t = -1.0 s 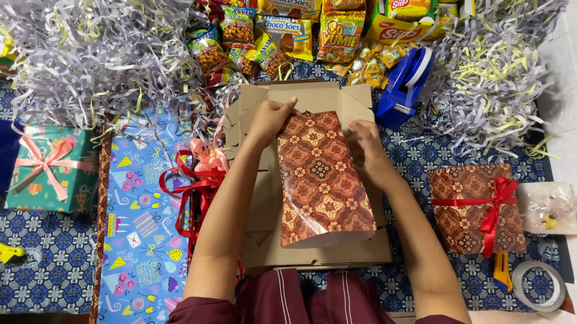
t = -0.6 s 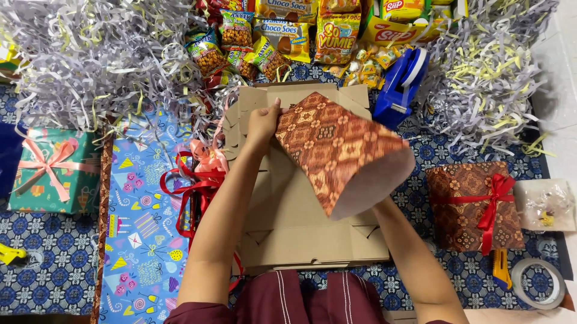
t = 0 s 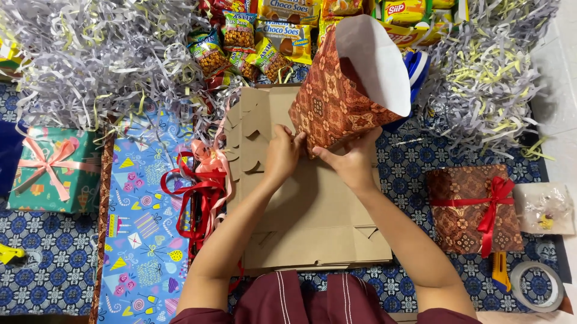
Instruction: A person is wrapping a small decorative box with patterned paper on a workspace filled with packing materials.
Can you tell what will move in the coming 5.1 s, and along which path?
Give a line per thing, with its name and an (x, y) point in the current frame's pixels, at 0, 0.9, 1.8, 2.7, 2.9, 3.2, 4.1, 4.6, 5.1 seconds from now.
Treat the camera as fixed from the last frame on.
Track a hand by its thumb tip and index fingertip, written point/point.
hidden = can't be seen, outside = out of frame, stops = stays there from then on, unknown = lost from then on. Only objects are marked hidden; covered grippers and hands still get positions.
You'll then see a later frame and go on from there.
red box in brown batik wrapping paper: (347, 90) (328, 107) (321, 106) (322, 105) (315, 104) (317, 96) (320, 104) (322, 103) (326, 109)
left hand: (303, 134)/(289, 135) (311, 151)/(286, 106) (312, 152)/(283, 110) (312, 153)/(284, 109) (312, 151)/(285, 109) (307, 152)/(285, 112) (312, 151)/(286, 110) (312, 152)/(285, 110) (281, 161)/(257, 98)
right hand: (307, 148)/(360, 111) (346, 146)/(366, 79) (306, 151)/(317, 111) (358, 133)/(336, 128) (308, 142)/(312, 104) (281, 133)/(293, 128) (345, 63)/(328, 48) (350, 59)/(345, 28) (383, 134)/(395, 75)

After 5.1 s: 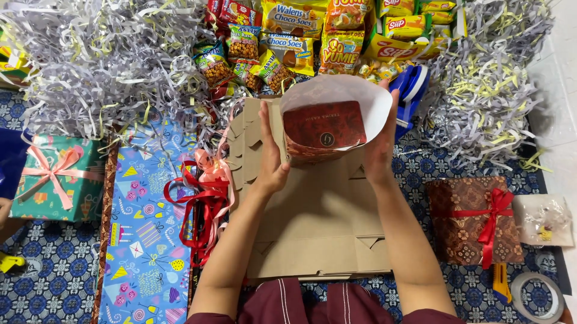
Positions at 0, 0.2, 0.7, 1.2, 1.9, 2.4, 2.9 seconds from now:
left hand: (287, 172)/(263, 109) (297, 174)/(262, 124) (307, 163)/(283, 117) (308, 162)/(297, 116) (296, 166)/(309, 116) (313, 86)/(316, 77) (322, 94)/(318, 76)
right hand: (389, 147)/(399, 89) (373, 160)/(399, 103) (369, 150)/(393, 107) (374, 147)/(381, 111) (370, 145)/(362, 113) stops

